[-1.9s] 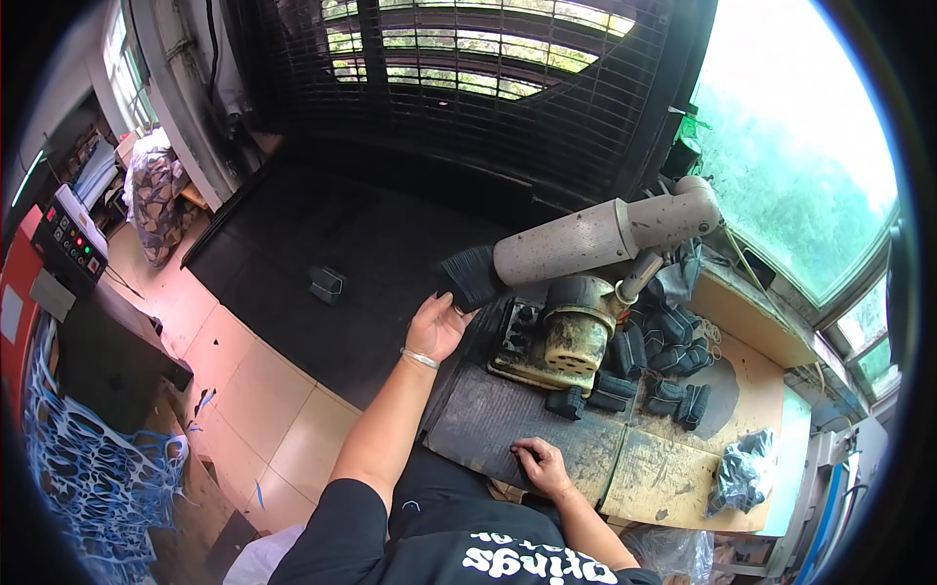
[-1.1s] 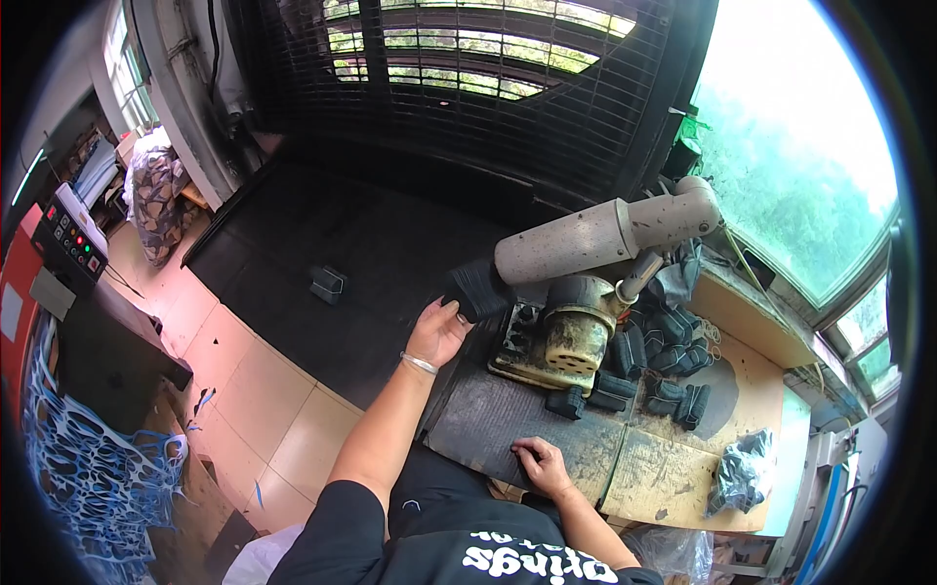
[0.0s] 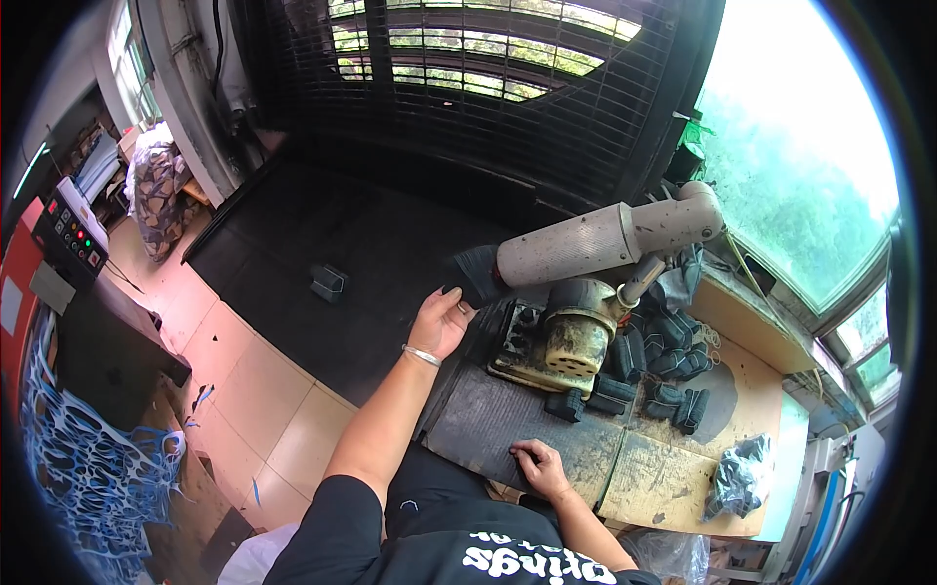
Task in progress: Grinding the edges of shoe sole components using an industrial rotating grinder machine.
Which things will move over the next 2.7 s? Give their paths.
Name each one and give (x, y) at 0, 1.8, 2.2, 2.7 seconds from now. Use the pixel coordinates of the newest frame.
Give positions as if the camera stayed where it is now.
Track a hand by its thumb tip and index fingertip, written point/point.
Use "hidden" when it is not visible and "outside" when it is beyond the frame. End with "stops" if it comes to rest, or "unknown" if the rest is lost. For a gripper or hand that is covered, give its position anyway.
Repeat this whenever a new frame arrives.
stack of black sole pieces: (477, 275) (472, 257) (483, 279) (490, 294)
left hand: (453, 293)/(457, 293) (459, 275)/(461, 276) (466, 297)/(466, 292) (472, 305)/(473, 299)

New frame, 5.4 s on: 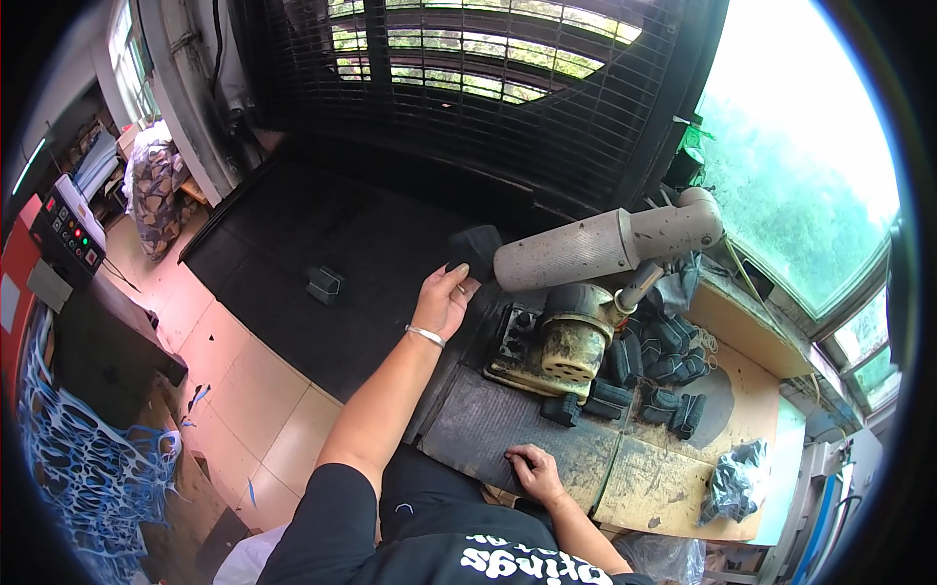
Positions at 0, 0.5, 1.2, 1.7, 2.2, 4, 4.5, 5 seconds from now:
stack of black sole pieces: (473, 252) (484, 275) (493, 289) (482, 264) (481, 263) (483, 314) (484, 359) (489, 436)
left hand: (461, 269)/(463, 269) (474, 293)/(474, 288) (483, 301)/(484, 294) (476, 282)/(475, 276) (474, 281)/(469, 265) (477, 337)/(472, 306) (473, 380)/(475, 341) (479, 448)/(493, 418)

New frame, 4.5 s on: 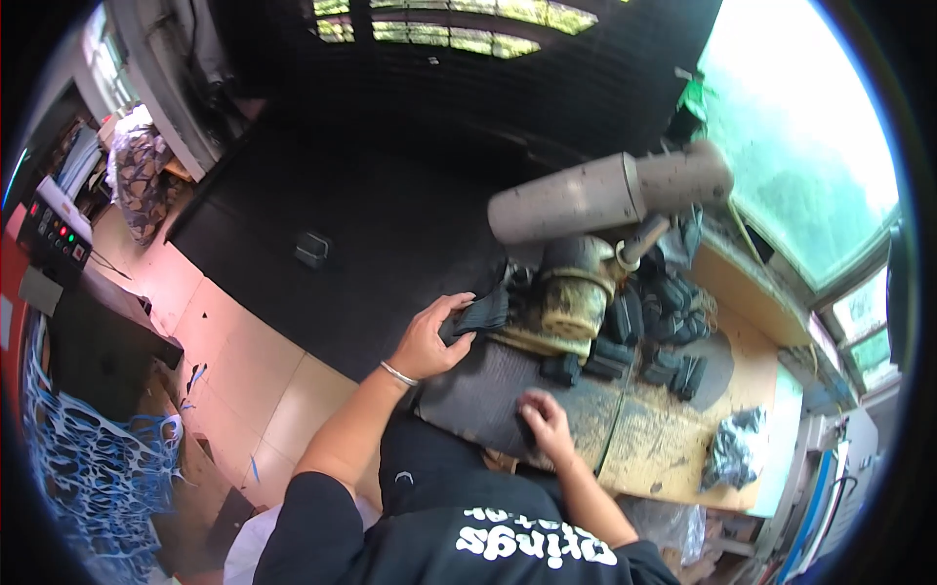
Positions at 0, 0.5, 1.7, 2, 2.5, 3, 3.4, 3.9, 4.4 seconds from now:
stack of black sole pieces: (479, 314) (487, 396) (478, 374) (484, 370) (482, 351) (471, 220) (480, 209) (473, 210) (465, 210)
left hand: (468, 337)/(468, 296) (478, 409)/(490, 377) (471, 393)/(469, 361) (467, 390)/(461, 356) (466, 379)/(465, 345) (471, 255)/(454, 222) (485, 243)/(465, 209) (476, 248)/(454, 213) (463, 250)/(441, 214)
right hand: (523, 414)/(523, 398) (497, 411)/(493, 375) (482, 397)/(510, 358) (498, 397)/(525, 359) (506, 391)/(514, 353) (499, 412)/(503, 386) stops

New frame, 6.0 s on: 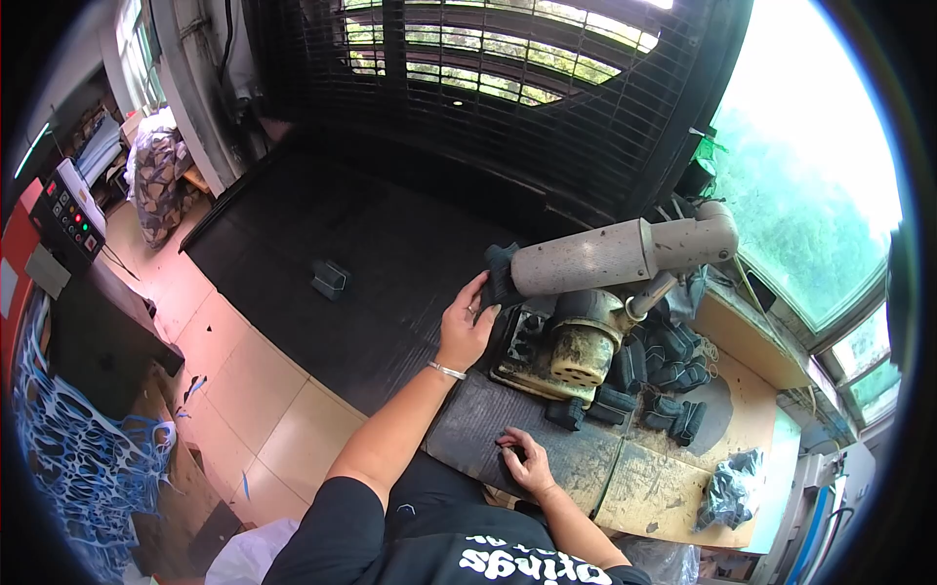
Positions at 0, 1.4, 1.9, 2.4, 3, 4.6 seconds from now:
stack of black sole pieces: (501, 275) (507, 288) (499, 289) (495, 298) (512, 304) (497, 309)
left hand: (496, 308)/(487, 274) (502, 319)/(497, 286) (492, 322)/(481, 286) (482, 331)/(473, 295) (499, 329)/(497, 296) (478, 336)/(476, 303)

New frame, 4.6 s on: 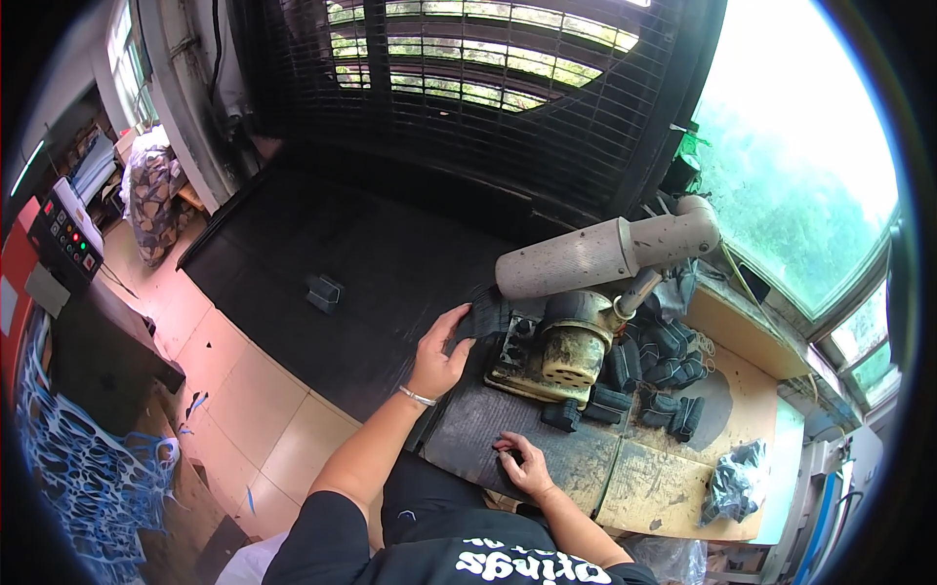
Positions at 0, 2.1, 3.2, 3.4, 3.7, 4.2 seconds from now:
stack of black sole pieces: (486, 314) (493, 336) (495, 427) (494, 426) (496, 423) (494, 413)
left hand: (469, 343)/(465, 310) (485, 356)/(476, 318) (483, 445)/(486, 408) (477, 443)/(482, 406) (483, 443)/(483, 406) (479, 434)/(482, 404)
right hand: (504, 456)/(504, 436) (510, 451)/(513, 429) (495, 448)/(513, 411) (495, 449)/(515, 411) (493, 444)/(518, 409) (490, 435)/(518, 404)

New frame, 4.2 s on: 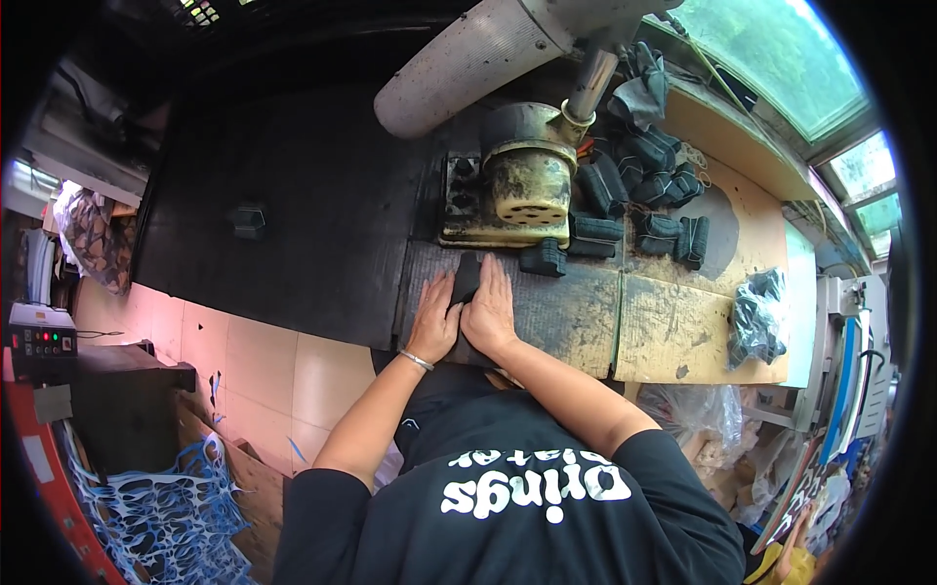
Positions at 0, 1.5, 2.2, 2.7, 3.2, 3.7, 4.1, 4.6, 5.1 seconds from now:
stack of black sole pieces: (467, 278) (391, 123) (378, 123) (371, 129) (394, 132) (392, 133) (377, 137) (402, 140) (400, 142)
left hand: (457, 307)/(450, 272) (408, 159)/(381, 130) (393, 163)/(361, 133) (383, 174)/(348, 142) (408, 170)/(383, 140) (406, 175)/(381, 143) (389, 181)/(359, 149) (411, 183)/(388, 150) (412, 186)/(390, 152)
right hand: (470, 304)/(491, 259) (487, 322)/(483, 297) unknown

